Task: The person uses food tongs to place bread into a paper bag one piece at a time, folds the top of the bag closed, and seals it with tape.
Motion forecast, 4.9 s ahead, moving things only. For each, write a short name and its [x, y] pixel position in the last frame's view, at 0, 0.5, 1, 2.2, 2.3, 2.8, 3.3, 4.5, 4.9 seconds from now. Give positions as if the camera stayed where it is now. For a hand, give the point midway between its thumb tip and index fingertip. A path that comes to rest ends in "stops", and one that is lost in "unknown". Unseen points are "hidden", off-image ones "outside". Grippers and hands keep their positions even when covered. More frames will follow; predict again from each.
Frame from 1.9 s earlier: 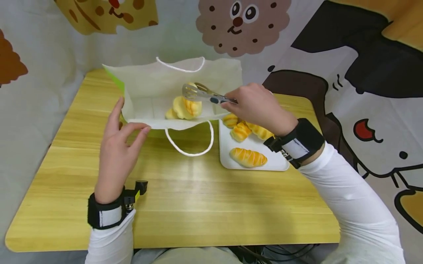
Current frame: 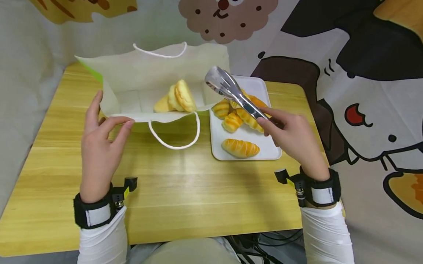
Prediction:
metal food tongs: [237, 95] [247, 98] [278, 118] [277, 161] [275, 162] [276, 163] [278, 164] [262, 155] [267, 155]
long orange roll with white stripes: [241, 148] [241, 148] [241, 148] [241, 148] [241, 148] [241, 146] [241, 146] [231, 138] [236, 137]
right hand: [259, 114] [267, 123] [291, 143] [291, 176] [290, 178] [290, 180] [292, 181] [275, 170] [281, 172]

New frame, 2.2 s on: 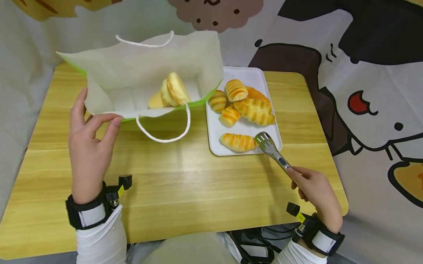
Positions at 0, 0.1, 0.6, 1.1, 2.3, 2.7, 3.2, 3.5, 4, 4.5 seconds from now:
metal food tongs: [276, 155] [274, 157] [275, 158] [277, 159] [261, 150] [266, 150] [275, 150] [286, 149] [307, 137] [314, 110]
long orange roll with white stripes: [239, 142] [239, 142] [239, 141] [239, 141] [228, 134] [233, 132] [240, 127] [247, 120] [269, 96] [264, 60]
right hand: [291, 171] [290, 172] [290, 175] [292, 176] [274, 165] [280, 167] [290, 169] [299, 169] [317, 156] [327, 132]

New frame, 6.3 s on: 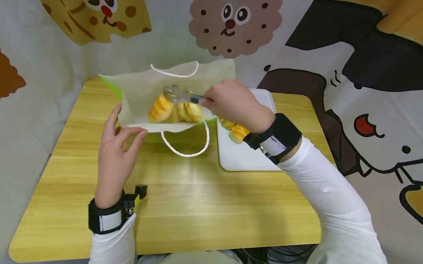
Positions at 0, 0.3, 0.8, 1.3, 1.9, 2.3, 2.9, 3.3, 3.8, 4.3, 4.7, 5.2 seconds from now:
metal food tongs: [185, 97] [182, 99] [193, 93] [205, 97] [231, 99] [245, 100] [270, 115] [277, 144] [275, 164] [275, 165] [273, 162] [275, 158]
green and white paper bag: [171, 96] [171, 96] [172, 94] [173, 93] [174, 92] [173, 91] [175, 89] stops
right hand: [209, 107] [205, 107] [213, 103] [224, 105] [254, 113] [267, 120] [281, 134] [283, 160] [281, 177] [281, 177] [278, 173] [278, 167]

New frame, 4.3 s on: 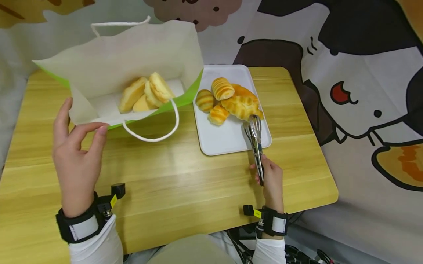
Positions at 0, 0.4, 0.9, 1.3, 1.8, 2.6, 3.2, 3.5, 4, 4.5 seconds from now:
metal food tongs: [256, 147] [253, 144] [255, 139] [255, 137] [254, 132] [258, 133] [270, 138] [275, 134] [285, 119] [262, 88]
large golden croissant: [242, 107] [242, 107] [242, 107] [242, 107] [240, 107] [242, 109] [252, 111] [256, 106] [261, 84] [217, 46]
right hand: [262, 158] [259, 154] [259, 148] [259, 145] [256, 140] [259, 145] [272, 150] [277, 146] [287, 135] [265, 116]

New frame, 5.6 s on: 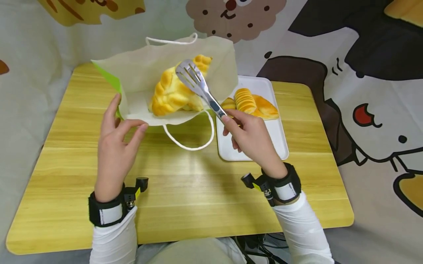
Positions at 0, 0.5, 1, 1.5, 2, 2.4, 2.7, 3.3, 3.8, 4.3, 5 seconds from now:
metal food tongs: [204, 91] [198, 88] [190, 83] [195, 83] [211, 82] [218, 86] [220, 89] [229, 95] [241, 91] [270, 85] [291, 96]
large golden croissant: [178, 87] [167, 91] [162, 91] [163, 93] [165, 92] [179, 90] stops
right hand: [222, 117] [216, 101] [197, 85] [202, 84] [220, 81] [229, 89] [232, 89] [244, 100] [260, 106] [287, 100] [304, 112]

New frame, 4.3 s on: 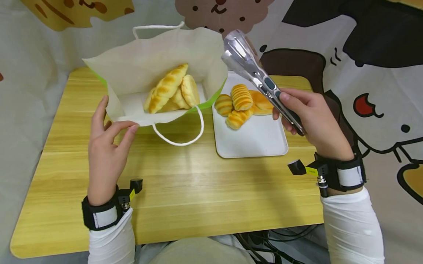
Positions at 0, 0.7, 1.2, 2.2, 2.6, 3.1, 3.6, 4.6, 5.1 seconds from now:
metal food tongs: [260, 79] [285, 90] [282, 107] [268, 125] [264, 124] [259, 123] [257, 121] [261, 112] [259, 112]
right hand: [279, 94] [299, 106] [291, 120] [273, 135] [269, 133] [265, 130] [262, 130] [271, 120] [265, 119]

